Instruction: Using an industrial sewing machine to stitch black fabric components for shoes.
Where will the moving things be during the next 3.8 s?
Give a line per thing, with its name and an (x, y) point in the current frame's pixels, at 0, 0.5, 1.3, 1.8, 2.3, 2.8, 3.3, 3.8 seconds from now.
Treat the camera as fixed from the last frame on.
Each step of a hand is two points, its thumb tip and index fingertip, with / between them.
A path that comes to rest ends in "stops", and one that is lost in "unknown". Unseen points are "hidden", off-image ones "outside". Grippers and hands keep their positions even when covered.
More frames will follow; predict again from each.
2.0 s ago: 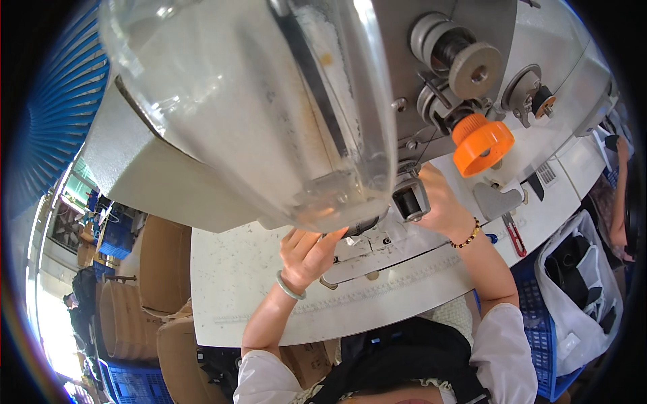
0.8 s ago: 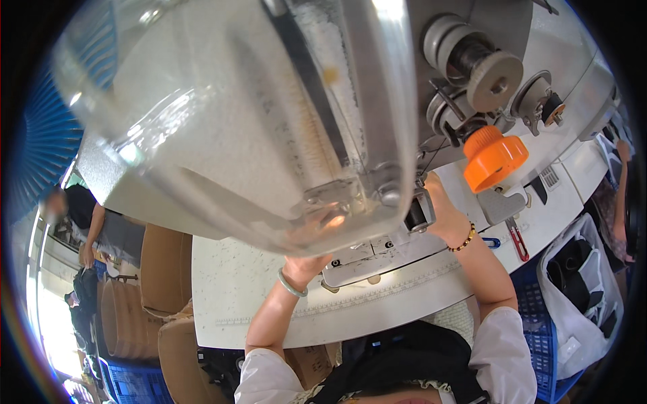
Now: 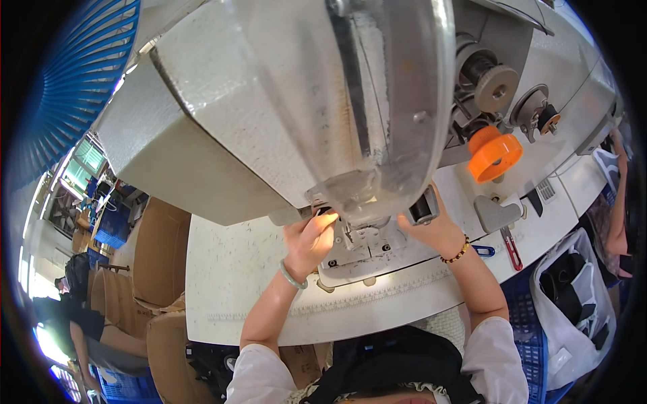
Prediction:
black fabric shoe upper with white label: hidden hidden (294, 210) (319, 335) (344, 328) stops
blue thread snips: (481, 250) (481, 250) (481, 250) (484, 260) (420, 276) (386, 264) (371, 277) (358, 289)
left hand: (332, 216)/(332, 217) (325, 214)/(326, 214) (259, 190)/(251, 183) (303, 286)/(297, 285) (340, 272)/(325, 279) (342, 273)/(328, 279) (345, 273)/(331, 280) (332, 281)/(338, 269)
right hand: (394, 202)/(390, 194) (396, 203)/(385, 191) (424, 236)/(414, 213) (491, 264)/(490, 256) (422, 273)/(419, 247) (381, 273)/(375, 251) (384, 284)/(381, 264) (371, 296)/(359, 290)

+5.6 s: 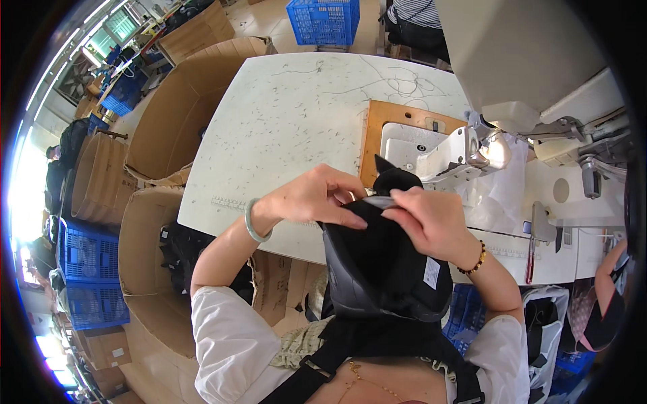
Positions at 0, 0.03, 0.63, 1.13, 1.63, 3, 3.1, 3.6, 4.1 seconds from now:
black fabric shoe upper with white label: (382, 252) (382, 253) (268, 145) hidden hidden hidden hidden hidden hidden
blue thread snips: (386, 203) (392, 196) (499, 247) (511, 245) stops
black fabric shoe upper with white label: hidden hidden hidden hidden (195, 278) (290, 222) (347, 211) (390, 264) (390, 272)
left hand: (354, 222)/(352, 210) (354, 219)/(352, 207) (213, 138)/(222, 138) (198, 245)/(196, 243) (206, 280)/(195, 290) (200, 122)/(234, 121) (245, 135)/(271, 107) (378, 234)/(407, 200) (398, 213)/(402, 196)
right hand: (388, 219)/(395, 201) (390, 217)/(395, 201) (495, 247)/(503, 234) (465, 242)/(469, 228) (333, 256)/(306, 234) (332, 246)/(309, 196) (361, 222)/(365, 165) (426, 239)/(415, 218) (420, 241)/(434, 232)

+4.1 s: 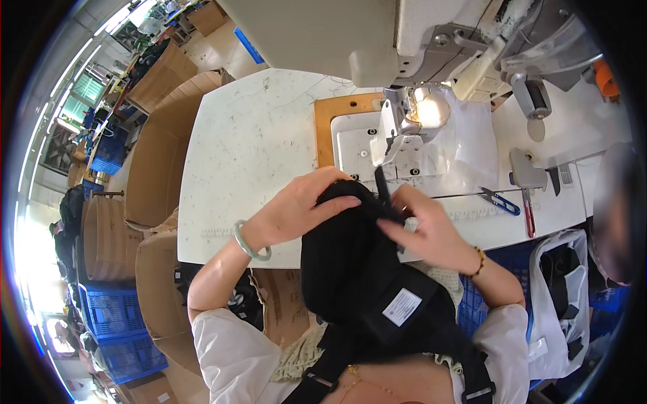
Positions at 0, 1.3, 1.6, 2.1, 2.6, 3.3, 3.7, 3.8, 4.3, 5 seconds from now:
black fabric shoe upper with white label: (359, 263) (360, 272) (356, 276) (355, 269) (360, 270) (377, 268) (390, 267) (398, 270) (403, 257) (399, 249)
left hand: (350, 204)/(353, 186) (334, 231)/(363, 207) (336, 228)/(356, 212) (361, 209)/(351, 203) (370, 210)/(358, 207) (385, 210)/(376, 200) (409, 214)/(393, 198) (419, 217)/(404, 200) (383, 227)/(385, 186) (369, 223)/(375, 194)
right hand: (382, 226)/(398, 212) (409, 282)/(389, 240) (403, 269)/(385, 231) (389, 261)/(369, 239) (393, 268)/(374, 243) (400, 261)/(393, 246) (451, 238)/(454, 224) (436, 233)/(443, 209) (432, 228)/(432, 209) (427, 193)/(431, 204)

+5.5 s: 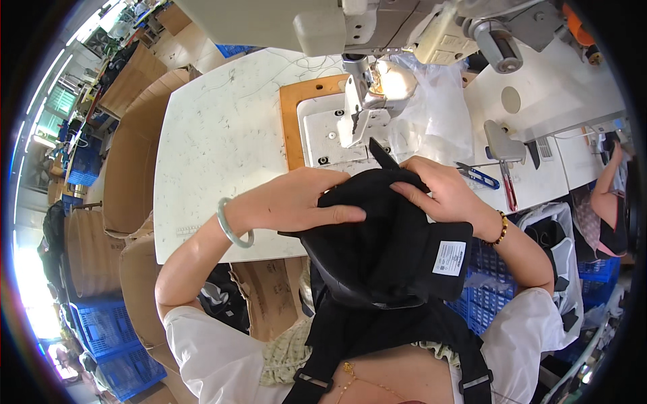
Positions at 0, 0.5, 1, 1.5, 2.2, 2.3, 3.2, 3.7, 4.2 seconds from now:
black fabric shoe upper with white label: (376, 240) (382, 234) (381, 243) (393, 246) (389, 247) (389, 246) (391, 249) (355, 247) (275, 138)
left hand: (348, 219)/(344, 198) (357, 189)/(336, 188) (363, 186)/(343, 188) (377, 193)/(361, 182) (370, 192)/(369, 179) (370, 190)/(368, 178) (378, 193)/(373, 178) (310, 226)/(317, 185) (249, 139)/(261, 87)
right hand: (398, 190)/(406, 178) (394, 179)/(389, 155) (385, 186)/(382, 166) (397, 186)/(393, 168) (390, 194)/(402, 184) (390, 189)/(404, 181) (410, 191)/(404, 185) (379, 209)/(377, 207) (319, 153)/(315, 144)

